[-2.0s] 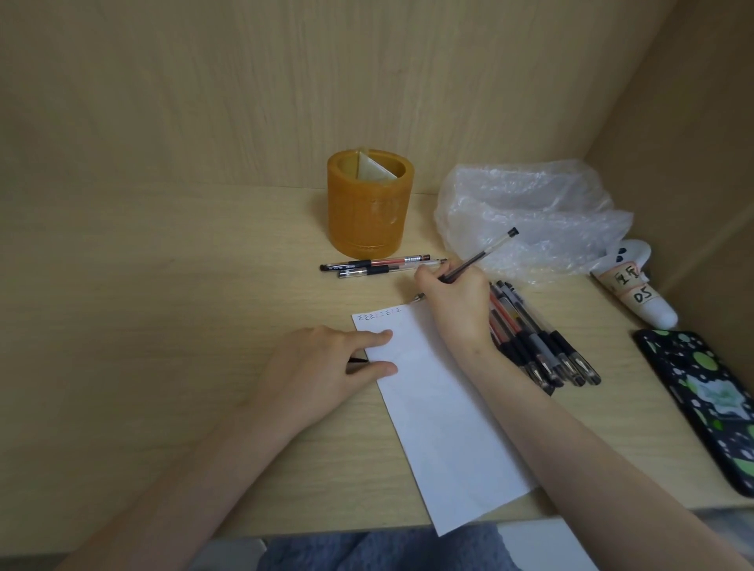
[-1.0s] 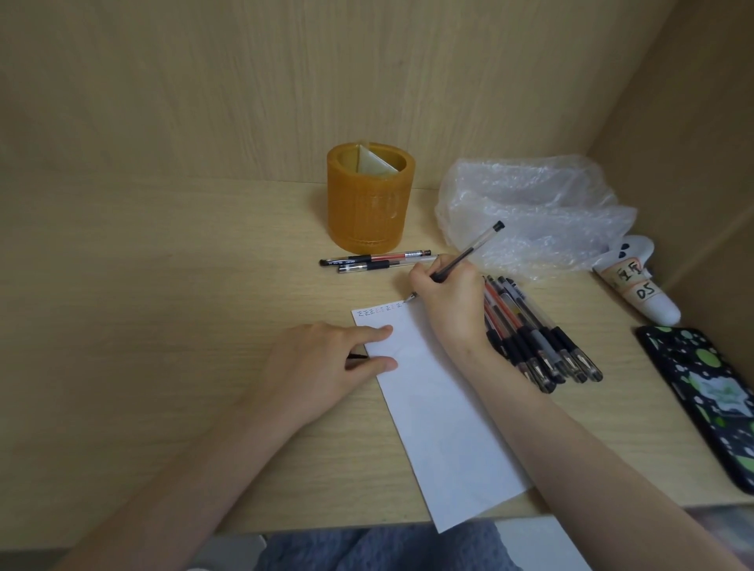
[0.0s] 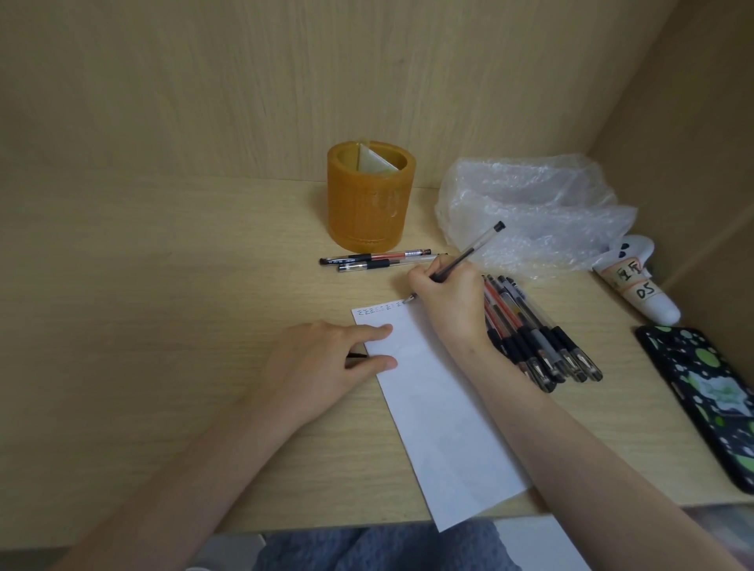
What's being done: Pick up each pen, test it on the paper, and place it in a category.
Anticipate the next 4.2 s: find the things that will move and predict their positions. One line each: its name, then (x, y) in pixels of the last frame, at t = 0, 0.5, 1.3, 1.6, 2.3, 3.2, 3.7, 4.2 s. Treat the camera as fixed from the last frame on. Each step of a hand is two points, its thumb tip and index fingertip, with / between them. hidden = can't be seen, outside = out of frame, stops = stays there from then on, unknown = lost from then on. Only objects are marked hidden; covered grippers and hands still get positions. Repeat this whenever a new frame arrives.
black gel pen: (455, 263) (458, 261) (468, 250) (455, 278) (452, 292) (482, 287) (488, 330) hidden
gel pen with whitish barrel: (392, 263) (392, 263) (392, 263) (392, 263) (392, 263) (392, 263) (397, 263) (410, 265)
clear pen cap with black clip: (356, 357) (356, 356) (341, 327) (375, 322) (384, 321) (479, 345) (506, 372) hidden
left hand: (401, 355)/(399, 317) (401, 355)/(399, 317) (370, 317)/(377, 283) (383, 320)/(391, 265) (392, 324)/(395, 260) (403, 307)/(392, 330) (351, 269)/(356, 253) (360, 269)/(362, 266)
right hand: (418, 271)/(418, 289) (423, 269)/(434, 288) (430, 235)/(420, 252) (418, 269)/(437, 282) (421, 280)/(447, 298) (458, 262)/(470, 300) (487, 283)/(521, 290) (409, 283)/(414, 306)

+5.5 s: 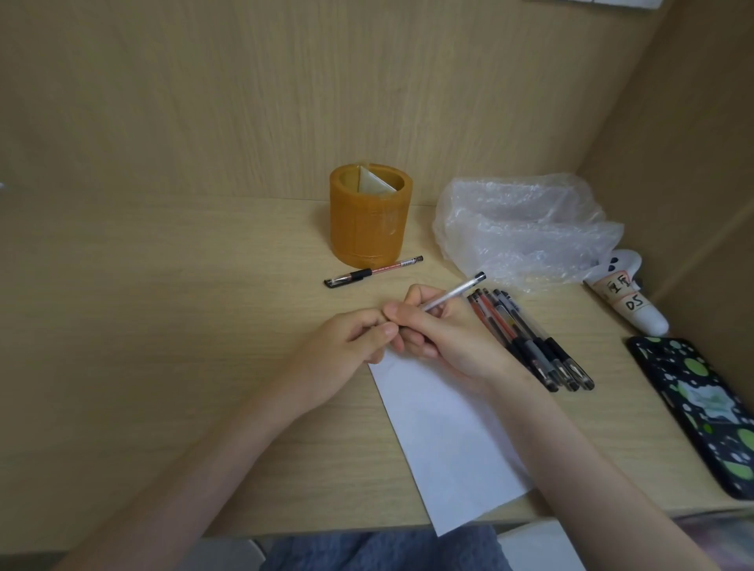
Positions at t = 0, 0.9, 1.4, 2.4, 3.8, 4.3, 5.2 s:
gel pen with whitish barrel: (435, 303) (455, 277) (449, 279) (456, 282) (456, 283) (458, 281) (446, 279)
clear pen cap with black clip: hidden (373, 363) (371, 365) (370, 366) (369, 367) (369, 367) (347, 337)
white sheet of paper: (454, 411) (454, 411) (454, 411) (454, 411) (454, 411) (454, 411) (439, 416)
left hand: (392, 324)/(394, 350) (412, 367)/(406, 329) (411, 370)/(404, 330) (410, 371)/(403, 330) (410, 369)/(403, 329) (409, 369)/(402, 329) (361, 340)/(366, 300)
right hand: (387, 310)/(409, 325) (397, 266)/(408, 296) (402, 267)/(404, 294) (418, 285)/(422, 304) (417, 287)/(424, 305) (419, 286)/(427, 304) (420, 266)/(404, 287)

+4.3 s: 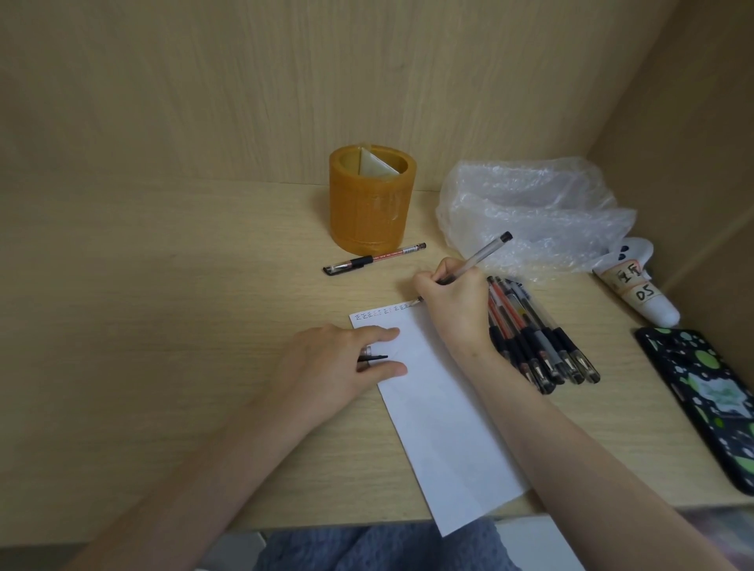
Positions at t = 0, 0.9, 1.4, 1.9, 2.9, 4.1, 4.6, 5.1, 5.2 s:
gel pen with whitish barrel: (463, 268) (452, 267) (417, 291) (422, 297) (456, 312) hidden hidden hidden hidden
red gel pen with black grip: (376, 258) (376, 258) (376, 258) (376, 258) (376, 258) (376, 258) (379, 262) (409, 288) (418, 286)
clear pen cap with black clip: (370, 358) (347, 326) (361, 330) (365, 327) hidden hidden hidden hidden hidden
clear pen cap with black clip: (338, 268) (338, 268) (338, 268) (338, 268) (338, 268) (338, 268) (343, 265) (360, 322) (364, 315)
white sheet of paper: (452, 406) (442, 408) (441, 409) (441, 409) (433, 409) stops
left hand: (412, 360)/(404, 319) (362, 329)/(367, 288) (375, 334)/(383, 285) (379, 332)/(375, 350) (406, 405)/(409, 352) (367, 309)/(370, 288) (354, 264)/(350, 256) (394, 311)/(401, 312) (391, 303)/(397, 319)
right hand: (422, 274)/(430, 292) (424, 253)/(407, 275) (390, 277)/(397, 300) (386, 298)/(389, 309) (448, 319)/(461, 297) (411, 293)/(416, 300) (405, 296)/(407, 314) (390, 283)/(395, 293) (391, 281)/(393, 296)

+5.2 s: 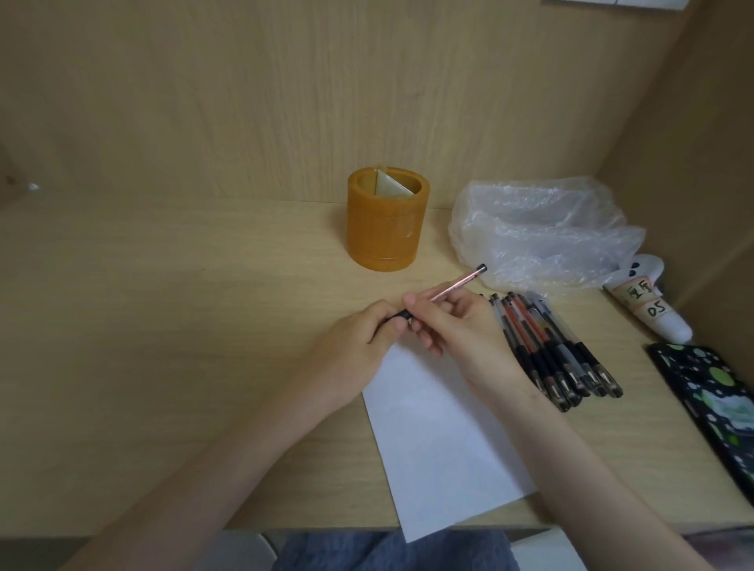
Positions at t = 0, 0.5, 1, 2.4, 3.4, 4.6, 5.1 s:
red gel pen with black grip: (431, 300) (479, 282) (451, 282) (453, 281) (455, 281) (486, 267) (464, 296)
clear pen cap with black clip: (381, 327) (372, 347) (374, 373) (373, 375) (374, 375) (368, 366) (371, 348)
left hand: (406, 316)/(411, 332) (416, 346)/(405, 328) (417, 376)/(411, 335) (416, 378)/(410, 337) (416, 375)/(409, 334) (401, 373)/(399, 344) (387, 353)/(393, 305)
right hand: (405, 295)/(408, 310) (452, 270)/(471, 291) (402, 263)/(409, 294) (418, 288)/(420, 310) (416, 288)/(423, 310) (438, 249)/(431, 269) (418, 276)/(440, 308)

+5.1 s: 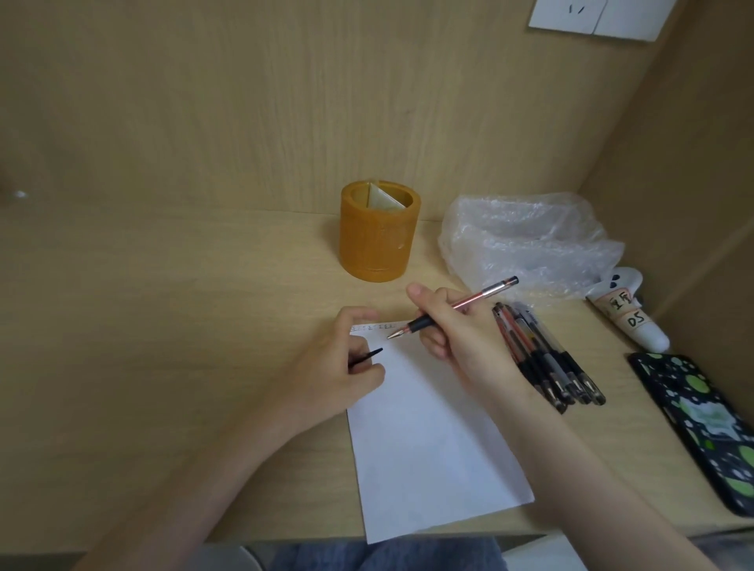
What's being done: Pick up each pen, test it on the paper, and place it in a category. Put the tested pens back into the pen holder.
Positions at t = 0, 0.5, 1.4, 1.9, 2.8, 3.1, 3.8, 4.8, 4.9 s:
red gel pen with black grip: (454, 307) (428, 327) (425, 328) (454, 334) (468, 352) (468, 352) (468, 352) hidden hidden
clear pen cap with black clip: (364, 358) (372, 357) (369, 349) (448, 382) (490, 393) (490, 393) (490, 393) hidden hidden
orange pen holder: (378, 232) (378, 232) (378, 232) (378, 232) (379, 229) (380, 227) (388, 314) stops
bunch of gel pens: (543, 356) (543, 356) (543, 356) (543, 356) (543, 356) (543, 356) (517, 349) (505, 348) (505, 347)
left hand: (379, 363)/(385, 315) (391, 362)/(400, 322) (385, 348)/(383, 373) (394, 340)/(395, 361) (416, 250)/(336, 190) (416, 244)/(338, 186) (433, 355)/(341, 260) (417, 358)/(339, 265) (418, 358)/(338, 265)
right hand: (409, 287)/(431, 318) (382, 315)/(404, 341) (403, 318)/(405, 341) (434, 309)/(460, 344) (458, 307)/(473, 330) (471, 311)/(484, 339) (478, 349)/(521, 317) (497, 365)/(517, 340) (498, 364)/(517, 340)

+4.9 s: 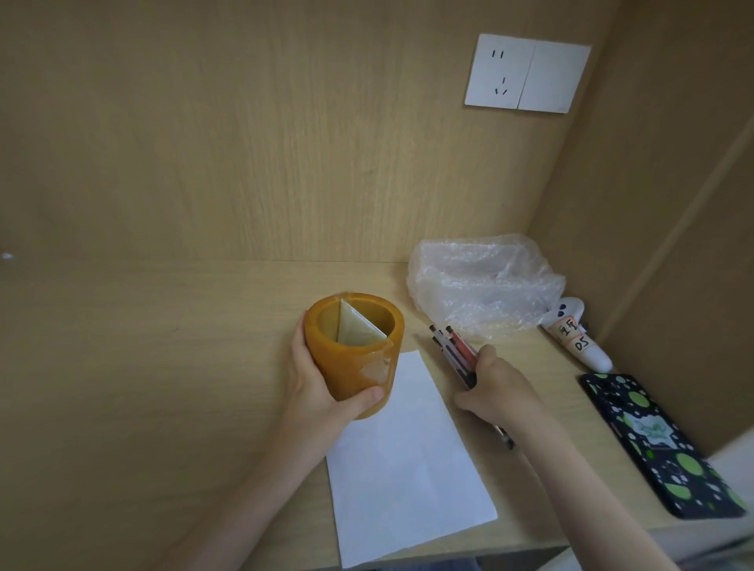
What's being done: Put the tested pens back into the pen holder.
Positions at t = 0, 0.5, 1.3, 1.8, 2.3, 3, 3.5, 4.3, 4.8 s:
bunch of gel pens: (471, 377) (484, 372) (450, 308) (372, 265) (342, 258) (281, 261) (301, 261) (279, 268) (276, 262)
clear gel pen with black grip: hidden hidden hidden (398, 269) (405, 246) (349, 292) (338, 317) stops
red gel pen with black grip: hidden hidden hidden hidden (363, 268) (321, 261) (340, 265) (355, 297) (355, 297)
clear gel pen with white label: hidden hidden hidden hidden hidden (307, 262) (324, 264) (321, 264) (360, 247)
left hand: (386, 391)/(310, 310) (400, 379)/(451, 300) (424, 324)/(433, 285) (404, 294)/(417, 284) (373, 280)/(380, 260) (324, 280)/(329, 253) (338, 286)/(344, 260) (326, 286)/(325, 264) (325, 283)/(334, 262)
right hand: (463, 393)/(478, 369) (463, 388)/(459, 371) (511, 224)/(453, 276) (404, 256)/(393, 261) (406, 239)/(401, 241) (346, 288)/(350, 285) (343, 238)/(339, 244) (373, 258)/(377, 266) (362, 223)/(357, 239)

